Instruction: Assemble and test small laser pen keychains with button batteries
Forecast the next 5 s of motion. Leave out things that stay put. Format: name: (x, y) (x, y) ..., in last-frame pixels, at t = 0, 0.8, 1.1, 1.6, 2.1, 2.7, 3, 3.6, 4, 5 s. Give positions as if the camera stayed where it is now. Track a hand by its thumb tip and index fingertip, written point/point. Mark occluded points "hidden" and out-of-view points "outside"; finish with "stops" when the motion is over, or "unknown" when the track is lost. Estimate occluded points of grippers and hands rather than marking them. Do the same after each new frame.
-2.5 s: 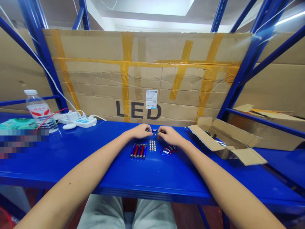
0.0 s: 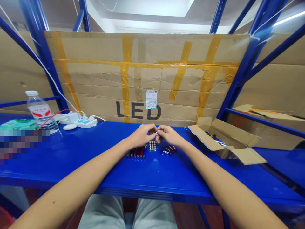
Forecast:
green carabiner with end cap: (157, 135) (155, 131) (155, 131) (156, 129) (182, 146) (181, 148) (179, 148) stops
left hand: (156, 134)/(158, 134) (152, 132)/(154, 132) (152, 132)/(155, 132) (152, 132)/(157, 131) (141, 133)/(142, 133) (140, 134)/(142, 134) (138, 134)/(139, 135) (134, 138)/(135, 138) (131, 143)/(132, 144) (158, 133)/(157, 132)
right hand: (156, 131)/(156, 133) (155, 133)/(150, 129) (156, 132)/(152, 131) (159, 129)/(155, 125) (182, 147)/(185, 151) (185, 148)/(183, 147) (184, 147)/(182, 148) (182, 145)/(179, 145) (180, 141)/(176, 141) (165, 134)/(160, 130)

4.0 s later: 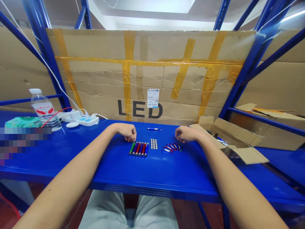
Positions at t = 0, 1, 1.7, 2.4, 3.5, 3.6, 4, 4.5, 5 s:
blue laser pen barrel: (152, 128) (157, 129) (157, 130) (153, 135) stops
blue carabiner with end cap: (160, 129) (160, 129) (161, 130) (159, 135) (157, 135) stops
left hand: (132, 141)/(133, 142) (159, 131)/(158, 131) (160, 130)/(158, 131) (153, 135)/(153, 137) stops
right hand: (182, 140)/(177, 139) (166, 133)/(161, 129) (160, 130)/(162, 131) (161, 135)/(161, 135) (159, 134)/(158, 135) stops

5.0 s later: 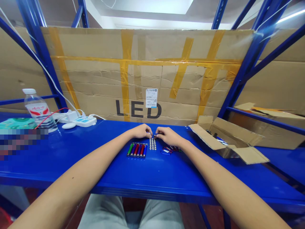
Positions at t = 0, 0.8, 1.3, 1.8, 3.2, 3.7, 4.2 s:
blue laser pen barrel: (151, 136) (132, 135) (124, 141) (126, 150) stops
blue carabiner with end cap: (155, 136) (158, 133) (159, 134) (159, 135) (155, 130) stops
left hand: (151, 138)/(153, 137) (132, 135)/(133, 135) (127, 139)/(127, 137) (128, 146)/(127, 143) (152, 131)/(155, 130) stops
right hand: (157, 135)/(156, 136) (160, 133)/(160, 135) (160, 134)/(160, 135) (160, 134)/(160, 136) (155, 133)/(149, 129) (156, 131)/(151, 127) (156, 131)/(152, 128)

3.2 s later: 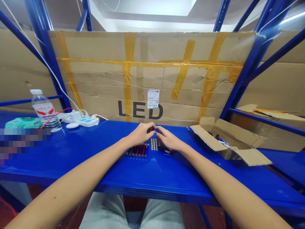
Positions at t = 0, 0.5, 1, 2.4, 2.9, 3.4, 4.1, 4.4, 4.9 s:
blue carabiner with end cap: (156, 130) (157, 129) (157, 128) hidden (187, 149) (184, 148) stops
left hand: (154, 132)/(156, 131) (154, 131)/(156, 129) (156, 132)/(158, 130) (139, 131)/(140, 130) (140, 131)/(141, 131) (139, 131)/(141, 131) (135, 134)/(137, 134) stops

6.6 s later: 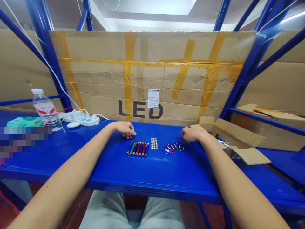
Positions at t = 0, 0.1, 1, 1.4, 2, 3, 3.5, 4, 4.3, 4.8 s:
blue laser pen barrel: (147, 149) (147, 149) (147, 149) (147, 149) (147, 149) (148, 153) (169, 127) (171, 126) (168, 128) (164, 128)
silver button battery: hidden hidden hidden hidden hidden (152, 139) (152, 138) (152, 137) (143, 136) (143, 137)
left hand: (136, 136)/(132, 137) (135, 132)/(131, 133) (133, 131)/(131, 132) (134, 132)/(131, 132) (142, 132)/(141, 133) (145, 134)/(144, 136) (149, 137)/(157, 139) (146, 136)/(154, 138) (141, 132)/(146, 135) (138, 136)/(141, 135)
right hand: (186, 141)/(185, 142) (184, 138)/(182, 140) (185, 138)/(180, 137) (185, 137)/(180, 137) (171, 132)/(166, 133) (151, 168)/(152, 166) (170, 133)/(170, 133) (170, 131)/(169, 126) (169, 131)/(166, 128) (167, 134)/(163, 130)

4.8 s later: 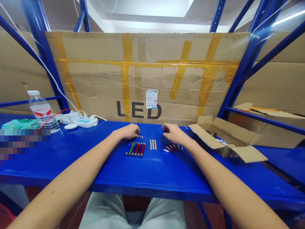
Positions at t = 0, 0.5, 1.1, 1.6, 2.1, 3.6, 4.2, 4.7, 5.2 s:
blue laser pen barrel: (163, 128) (162, 131) (156, 131) (158, 129) (159, 131) (158, 132) (157, 131) stops
silver button battery: hidden (138, 135) (155, 129) hidden hidden hidden hidden hidden hidden
left hand: (137, 136)/(139, 135) (136, 137)/(134, 136) (155, 128)/(155, 128) (155, 129)/(157, 128) (137, 135)/(141, 136) (138, 136)/(142, 139) (154, 129)/(157, 129) (142, 136)/(142, 137) (153, 128)/(153, 129)
right hand: (165, 134)/(161, 130) (164, 135)/(160, 133) (155, 135)/(154, 134) (157, 133)/(155, 134) (160, 133)/(156, 133) (158, 135)/(154, 134) (156, 134)/(155, 135) (157, 134)/(154, 134) (157, 133)/(153, 133)

